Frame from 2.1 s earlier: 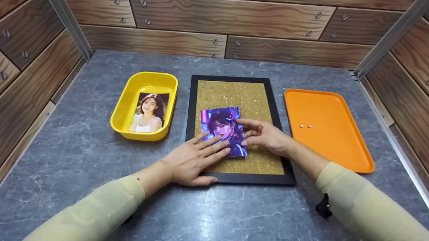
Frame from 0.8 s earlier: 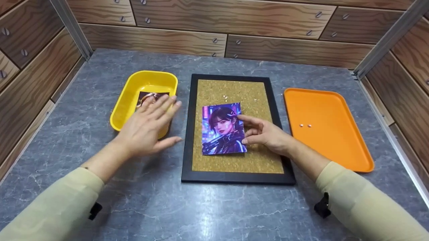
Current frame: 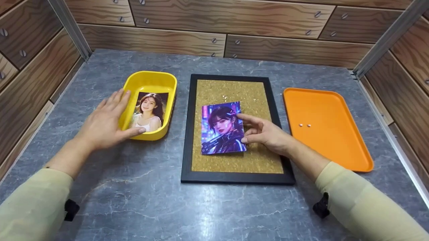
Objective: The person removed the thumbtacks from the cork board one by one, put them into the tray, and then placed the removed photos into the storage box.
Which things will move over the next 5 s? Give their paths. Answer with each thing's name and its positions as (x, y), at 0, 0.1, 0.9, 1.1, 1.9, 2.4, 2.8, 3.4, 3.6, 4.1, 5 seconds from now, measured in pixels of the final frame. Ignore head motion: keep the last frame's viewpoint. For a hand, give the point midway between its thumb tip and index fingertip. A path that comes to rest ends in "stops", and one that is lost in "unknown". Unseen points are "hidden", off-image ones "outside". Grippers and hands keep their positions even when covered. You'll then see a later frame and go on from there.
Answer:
purple cyberpunk portrait photo: (223, 128) (223, 128) (215, 119) (211, 116) (193, 106) (184, 102) (179, 100) (170, 96) (167, 95) (165, 94) (157, 97)
left hand: (146, 113) (143, 114) (135, 119) unknown
right hand: (246, 131) (245, 131) (238, 123) (234, 119) (218, 110) (209, 106) (204, 104) (195, 101) (192, 100) (189, 99) (180, 102)

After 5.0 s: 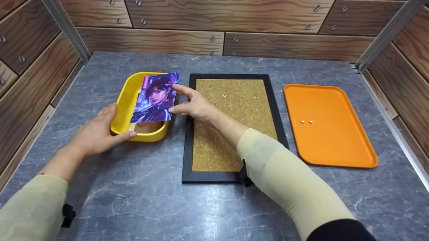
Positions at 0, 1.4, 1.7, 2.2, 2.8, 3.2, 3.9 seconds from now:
purple cyberpunk portrait photo: (156, 98) (149, 105) stops
right hand: (179, 102) (170, 106) (169, 107) (166, 110) (165, 109) (166, 108) (169, 107)

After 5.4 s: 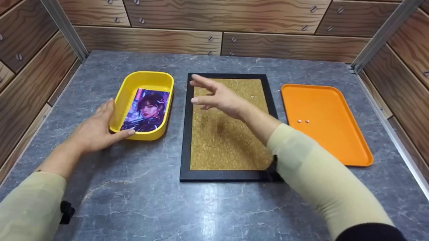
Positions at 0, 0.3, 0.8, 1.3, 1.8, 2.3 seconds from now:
left hand: (132, 117) (142, 112) (176, 109) (200, 110) (214, 113) (219, 115)
right hand: (199, 93) (217, 89) (239, 91) (248, 99) (249, 109) (250, 113)

